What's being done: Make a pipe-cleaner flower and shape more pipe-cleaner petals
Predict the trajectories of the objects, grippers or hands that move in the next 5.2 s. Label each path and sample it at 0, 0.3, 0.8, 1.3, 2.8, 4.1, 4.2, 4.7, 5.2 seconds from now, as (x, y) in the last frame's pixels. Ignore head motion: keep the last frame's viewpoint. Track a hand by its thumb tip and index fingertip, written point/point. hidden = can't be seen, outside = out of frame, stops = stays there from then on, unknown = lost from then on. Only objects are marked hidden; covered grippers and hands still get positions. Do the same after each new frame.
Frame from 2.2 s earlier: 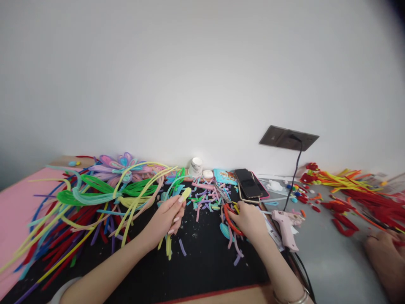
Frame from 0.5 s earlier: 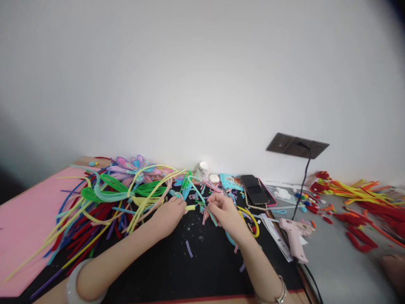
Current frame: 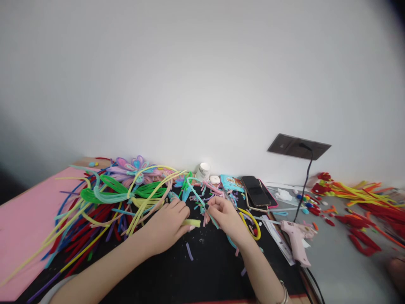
folded yellow pipe-cleaner bundle: (186, 223) (196, 225) stops
yellow and teal pipe-cleaner bundle: (148, 199) (151, 189) (137, 185) (149, 198) (175, 230) (176, 233) (176, 234) (183, 232) (187, 215)
left hand: (190, 222)/(185, 220) (157, 187)/(155, 184) (152, 174)/(149, 179) (165, 186)/(159, 195) (199, 208)/(193, 220) (203, 207)/(194, 221) (203, 210)/(197, 222) (201, 214)/(203, 226) (194, 201)/(185, 210)
right hand: (209, 210)/(208, 210) (201, 217)/(201, 213) (180, 218)/(181, 212) (160, 209)/(163, 207) (206, 184)/(202, 189) (201, 193)/(202, 193) (203, 192)/(204, 193) (222, 180)/(222, 182) (229, 187)/(228, 191)

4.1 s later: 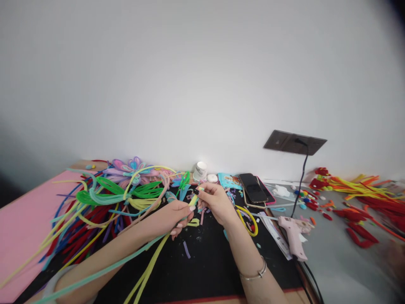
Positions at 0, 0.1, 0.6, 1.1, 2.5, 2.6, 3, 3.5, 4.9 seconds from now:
red and yellow handled scissors: (243, 218) (243, 218) (243, 218) (243, 218) (243, 218) (243, 218) (243, 218) (243, 218) (233, 223)
yellow and teal pipe-cleaner bundle: (170, 231) (169, 232) (175, 230) (179, 213) (174, 218) (172, 224) (174, 241) (183, 232) (182, 197)
left hand: (198, 205)/(190, 219) (198, 208)/(192, 220) (196, 212)/(198, 224) (189, 199)/(180, 209) (183, 176)/(173, 189) (187, 179)/(182, 193) (200, 194)/(210, 198) (203, 207)/(201, 222) (186, 200)/(184, 208)
right hand: (196, 191)/(197, 192) (197, 190)/(199, 192) (216, 178)/(216, 180) (222, 184)/(221, 188) (202, 252)/(198, 242) (219, 227)/(210, 223) (196, 223)/(198, 225) (206, 212)/(208, 217) (238, 220)/(225, 235)

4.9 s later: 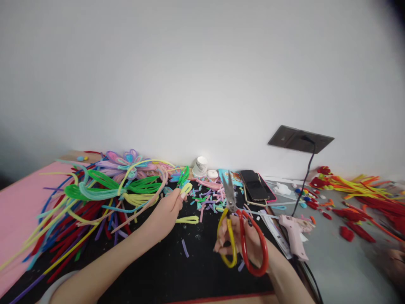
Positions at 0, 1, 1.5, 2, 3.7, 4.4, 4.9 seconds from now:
red and yellow handled scissors: (238, 225) (218, 235) (245, 218) (236, 218) (232, 212) (239, 211) (239, 211)
yellow and teal pipe-cleaner bundle: (182, 195) (189, 199) (184, 194) (189, 215) (161, 218) stops
peach and blue pipe-cleaner bunch: (153, 199) (153, 199) (153, 199) (153, 199) (151, 170) (178, 215) (173, 218)
left hand: (186, 198)/(183, 206) (187, 203)/(188, 209) (178, 199)/(178, 205) (184, 217)/(187, 216) (154, 173)/(151, 185) (140, 169)/(134, 166) unknown
right hand: (243, 222)/(228, 236) (225, 208)/(213, 247) (240, 201)/(240, 225) (232, 214)/(242, 224) (233, 205)/(233, 200) (203, 223)/(204, 240) (206, 222)/(208, 240)

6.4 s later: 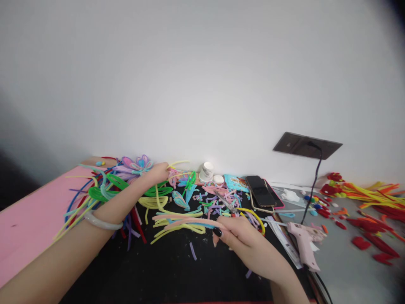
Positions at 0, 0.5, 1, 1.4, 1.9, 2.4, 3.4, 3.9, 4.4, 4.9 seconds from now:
peach and blue pipe-cleaner bunch: (189, 222) (191, 222) (190, 222) (192, 218) (191, 213) (189, 210) (173, 221) (189, 222) (188, 221) (189, 229)
pair of long yellow pipe cleaners: (163, 169) (171, 173) (172, 172) (169, 155) (154, 135) (148, 152) (164, 220) (182, 224) (185, 222) (185, 234)
left hand: (169, 173)/(171, 175) (174, 182)/(176, 186) (175, 176)/(173, 179) (177, 155)/(176, 160) (163, 137)/(160, 141) (169, 146)/(166, 156) (198, 218)/(180, 229) (215, 207)/(207, 220) (209, 199)/(208, 203) (208, 210)/(206, 215)
right hand: (217, 226)/(218, 246) (221, 230)/(221, 249) (222, 229)/(221, 249) (222, 228)/(222, 246) (218, 218)/(223, 232) (216, 216)/(214, 229) (221, 211)/(227, 222) (218, 205)/(214, 204) (228, 193)/(224, 188) (210, 203)/(212, 206)

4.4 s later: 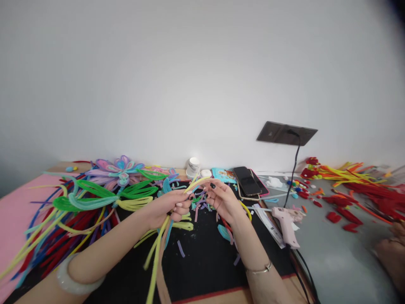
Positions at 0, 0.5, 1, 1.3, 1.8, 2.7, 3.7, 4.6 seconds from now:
peach and blue pipe-cleaner bunch: (171, 220) (173, 228) (172, 227) (173, 228) (177, 232) (178, 234) (184, 222) (181, 230)
pair of long yellow pipe cleaners: (166, 221) (167, 234) (162, 235) (161, 237) (170, 240) (171, 242) (174, 223) (175, 236)
left hand: (193, 195)/(192, 199) (193, 206)/(192, 211) (191, 207)/(192, 210) (190, 208)/(190, 214) (198, 214)/(196, 224) (198, 215)/(197, 227) (192, 200)/(195, 207) (198, 209)/(196, 220)
right hand: (212, 187)/(209, 182) (195, 199)/(198, 201) (201, 194)/(205, 196) (202, 194)/(205, 195) (203, 193)/(204, 196) (205, 191)/(208, 198) (211, 185)/(212, 193) (208, 188)/(211, 197)

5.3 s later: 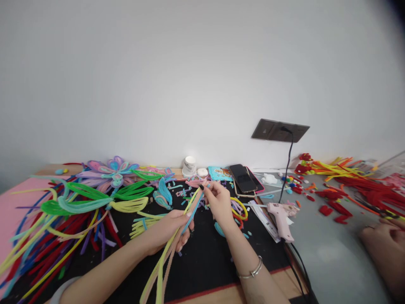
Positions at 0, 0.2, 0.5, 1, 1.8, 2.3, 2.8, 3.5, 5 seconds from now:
pair of long yellow pipe cleaners: (171, 238) (171, 238) (171, 238) (167, 244) (170, 245) (171, 242) (171, 227) (173, 237) (169, 240)
left hand: (193, 211)/(191, 227) (193, 211)/(191, 226) (193, 213)/(190, 225) (194, 217)/(187, 229) (195, 219)/(191, 234) (194, 213)/(193, 226) (182, 198)/(180, 212) (192, 203)/(193, 212) (194, 211)/(189, 223)
right hand: (204, 187)/(208, 196) (204, 187)/(209, 196) (206, 186)/(211, 195) (202, 189)/(200, 188) (205, 187)/(206, 194) (208, 182)/(208, 188) (214, 180)/(212, 184) (201, 189)/(202, 189) (200, 189)/(200, 191)

